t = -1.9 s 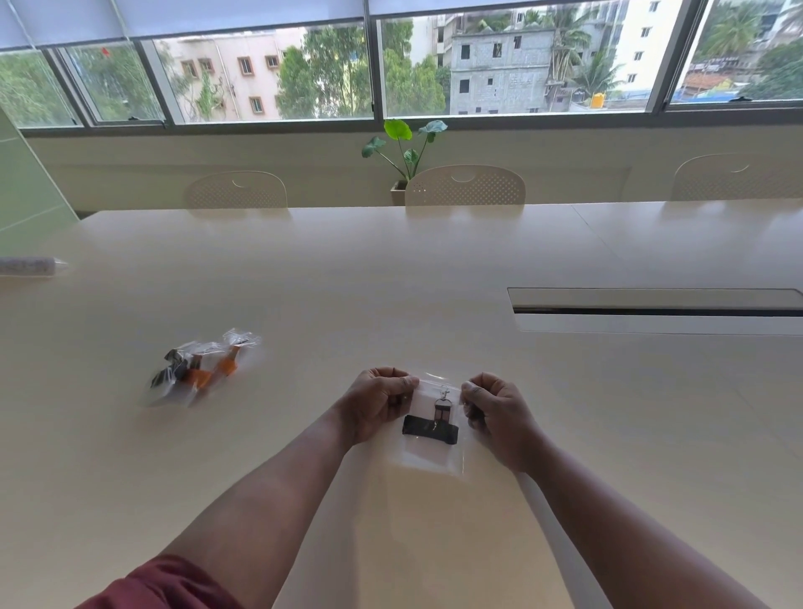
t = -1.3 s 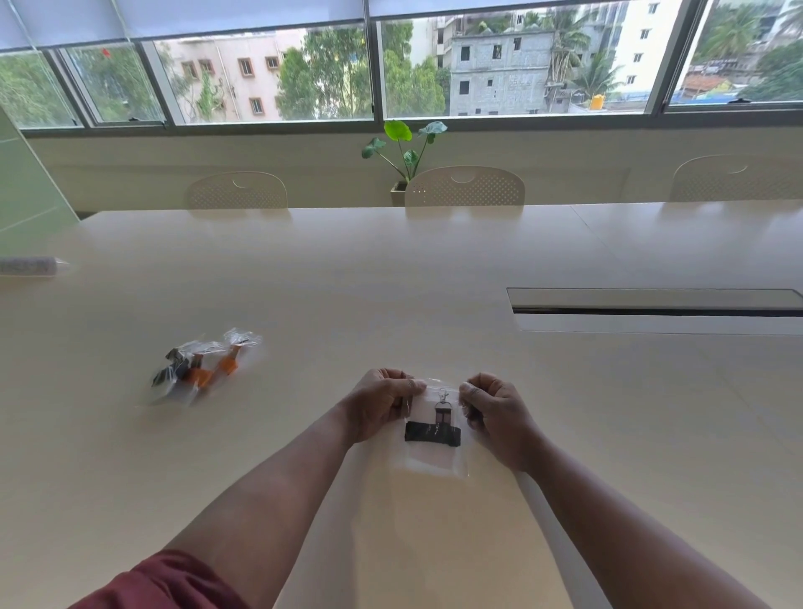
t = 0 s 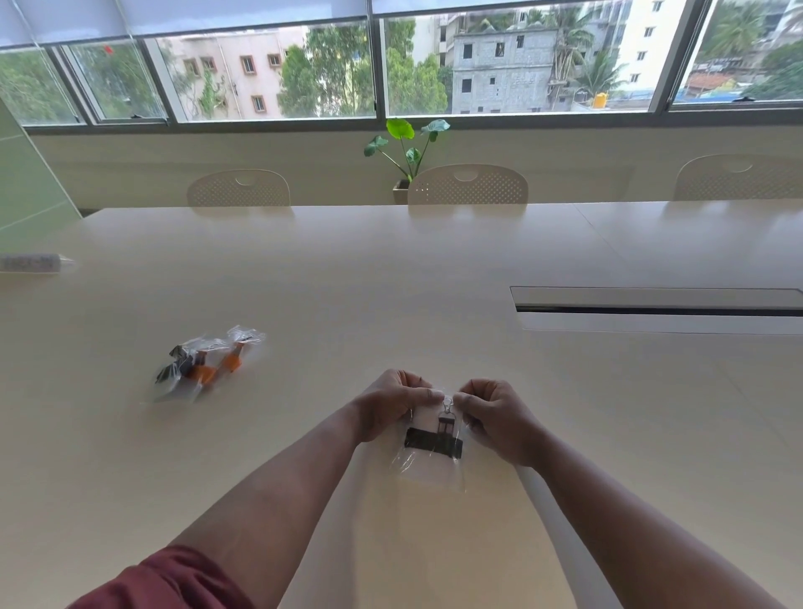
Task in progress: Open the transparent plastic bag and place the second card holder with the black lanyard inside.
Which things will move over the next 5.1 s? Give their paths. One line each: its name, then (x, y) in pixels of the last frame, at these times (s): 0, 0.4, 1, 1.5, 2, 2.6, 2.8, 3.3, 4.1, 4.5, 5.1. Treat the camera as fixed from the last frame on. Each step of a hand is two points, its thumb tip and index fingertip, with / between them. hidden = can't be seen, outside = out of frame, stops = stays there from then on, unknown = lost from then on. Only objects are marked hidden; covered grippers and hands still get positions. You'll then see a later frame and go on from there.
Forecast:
clear bag with card holder and black lanyard: (434, 441) (428, 442) (431, 437) (435, 429) (433, 428) (427, 414) (425, 413) (419, 397) (264, 382) (218, 369) (215, 372)
left hand: (444, 400)/(437, 404) (441, 399)/(436, 401) (438, 393)/(431, 398) (421, 377)/(416, 390) (414, 374)/(410, 388) (401, 366)/(407, 376) (398, 365)/(403, 374) (411, 401)/(404, 387) (259, 385)/(240, 360) (214, 372)/(197, 344) (185, 371)/(179, 357)
right hand: (453, 398)/(458, 410) (451, 398)/(456, 409) (455, 389)/(463, 406) (467, 381)/(468, 401) (466, 381)/(467, 400) (438, 409)/(450, 375) (436, 417)/(450, 372) (430, 397)/(451, 361) (274, 391)/(296, 359) (225, 376)/(238, 350) (231, 378)/(252, 361)

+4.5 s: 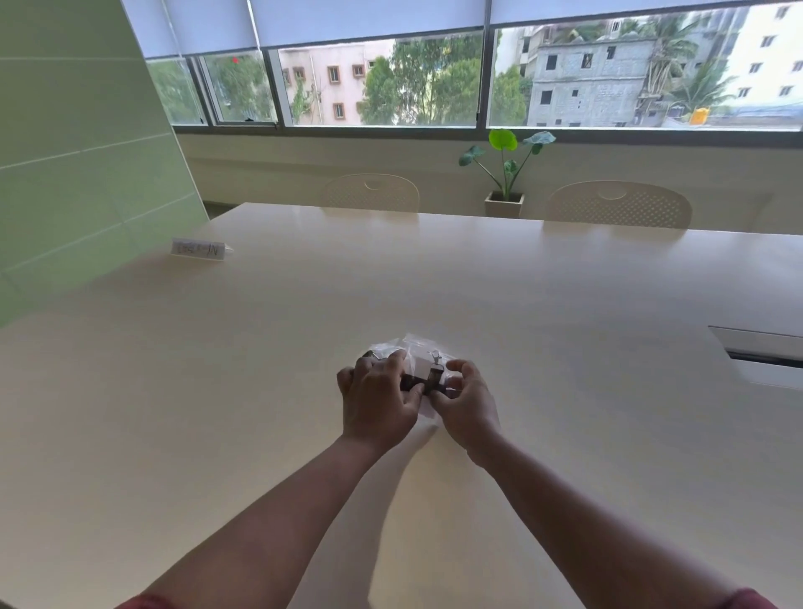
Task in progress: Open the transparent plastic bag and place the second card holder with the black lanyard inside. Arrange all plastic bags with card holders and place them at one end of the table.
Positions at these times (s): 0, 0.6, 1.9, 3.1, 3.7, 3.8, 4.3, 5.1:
clear bag with card holder and black lanyard: (423, 383) (416, 385) (416, 387) (303, 381) (301, 386) (298, 385) (300, 385) (293, 380)
clear bag with card holder and black lanyard: hidden hidden (357, 368) (346, 372) (347, 373) (347, 374) (318, 356) (310, 367)
left hand: (421, 386)/(402, 354) (395, 381)/(383, 365) (349, 374)/(359, 355) (280, 333)/(332, 348) (278, 343)/(323, 368) (277, 343)/(322, 367) (277, 339)/(328, 361) (293, 332)/(326, 350)
right hand: (429, 392)/(442, 366) (431, 394)/(446, 377) (418, 388)/(457, 357) (361, 369)/(375, 361) (359, 390)/(366, 390) (362, 393)/(364, 389) (333, 366)/(332, 362) (357, 357)/(366, 378)

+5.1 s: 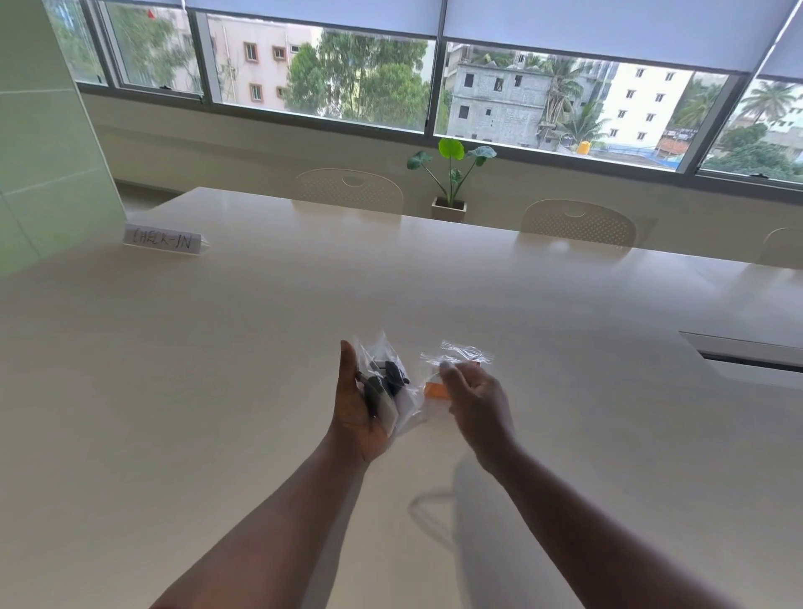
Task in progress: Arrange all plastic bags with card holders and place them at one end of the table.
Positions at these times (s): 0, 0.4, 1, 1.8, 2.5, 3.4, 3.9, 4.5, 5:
clear bag with card holder and orange lanyard: (440, 389) (444, 388) (446, 397) (445, 379) (417, 389) (421, 385) (423, 383) (420, 386) hidden
clear bag with card holder and orange lanyard: (468, 364) (468, 364) (468, 364) (468, 364) (468, 364) (463, 374) (449, 369) (431, 376) (433, 378)
left hand: (377, 344)/(402, 363) (374, 342)/(404, 363) (372, 346)/(402, 365) (375, 347)/(415, 370) (375, 345)/(428, 366) unknown
right hand: (446, 370)/(452, 391) (449, 388)/(467, 408) (464, 404)/(469, 409) (434, 361)/(452, 376) (421, 371)/(413, 387) (460, 383)/(477, 380) (441, 380)/(453, 367) (428, 357)/(425, 366) (399, 367)/(428, 358)

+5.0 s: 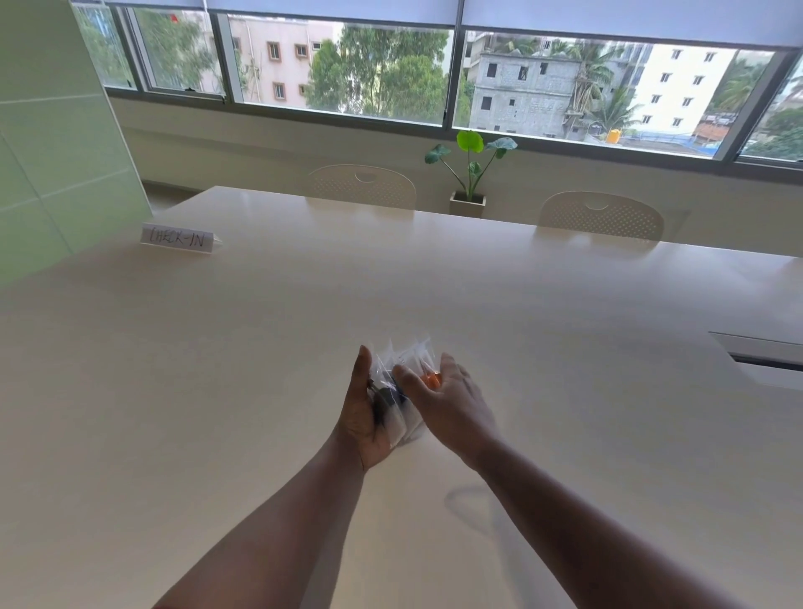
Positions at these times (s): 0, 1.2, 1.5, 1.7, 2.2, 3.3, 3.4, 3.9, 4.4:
clear bag with card holder and black lanyard: (384, 403) (425, 419) (381, 419) (323, 415) (80, 403) outside outside outside (65, 290)
clear bag with card holder and black lanyard: (399, 396) hidden hidden hidden hidden hidden hidden hidden (56, 282)
clear bag with card holder and orange lanyard: hidden hidden hidden hidden hidden hidden hidden outside (45, 281)
left hand: (377, 345)/(429, 365) (423, 426)/(437, 399) (386, 429)/(377, 386) (326, 422)/(324, 379) (69, 406)/(95, 366) outside outside outside/(11, 271) (55, 264)/(68, 269)
right hand: (394, 369)/(429, 359) (432, 422)/(424, 395) (389, 422)/(368, 401) (330, 421)/(311, 401) (60, 409)/(86, 381) outside outside outside/(7, 282) (51, 277)/(79, 284)

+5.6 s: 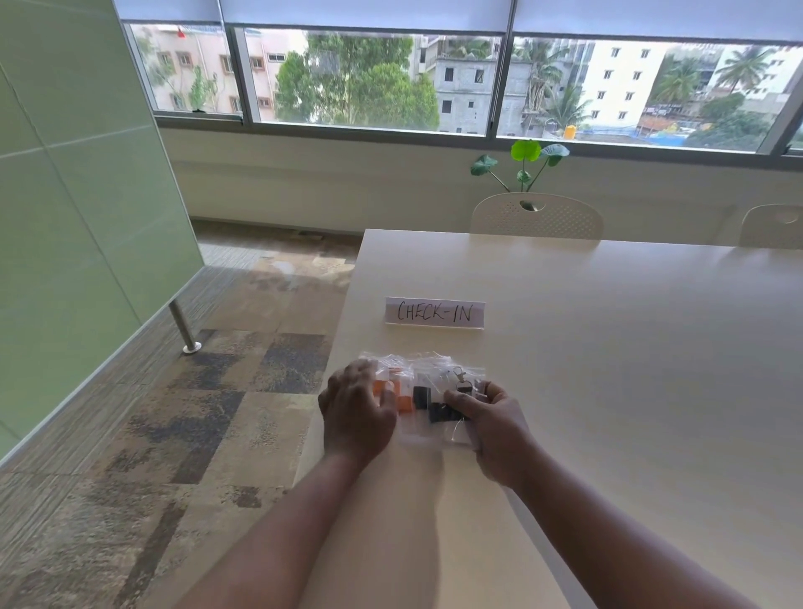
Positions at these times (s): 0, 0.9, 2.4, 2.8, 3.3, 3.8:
clear bag with card holder and black lanyard: (453, 408) (476, 392) (486, 379) stops
clear bag with card holder and black lanyard: (424, 399) (446, 390) (452, 382) stops
clear bag with card holder and orange lanyard: (401, 398) (416, 388) (420, 387) stops
left hand: (392, 384)/(377, 366) (398, 377)/(387, 365) (426, 401)/(394, 364) (426, 413)/(392, 368) (417, 411)/(396, 363) (420, 415)/(398, 359)
right hand: (443, 398)/(452, 389) (469, 382)/(479, 373) (484, 371)/(493, 376) (460, 421)/(489, 372) (468, 418)/(485, 380) (473, 419)/(485, 376)

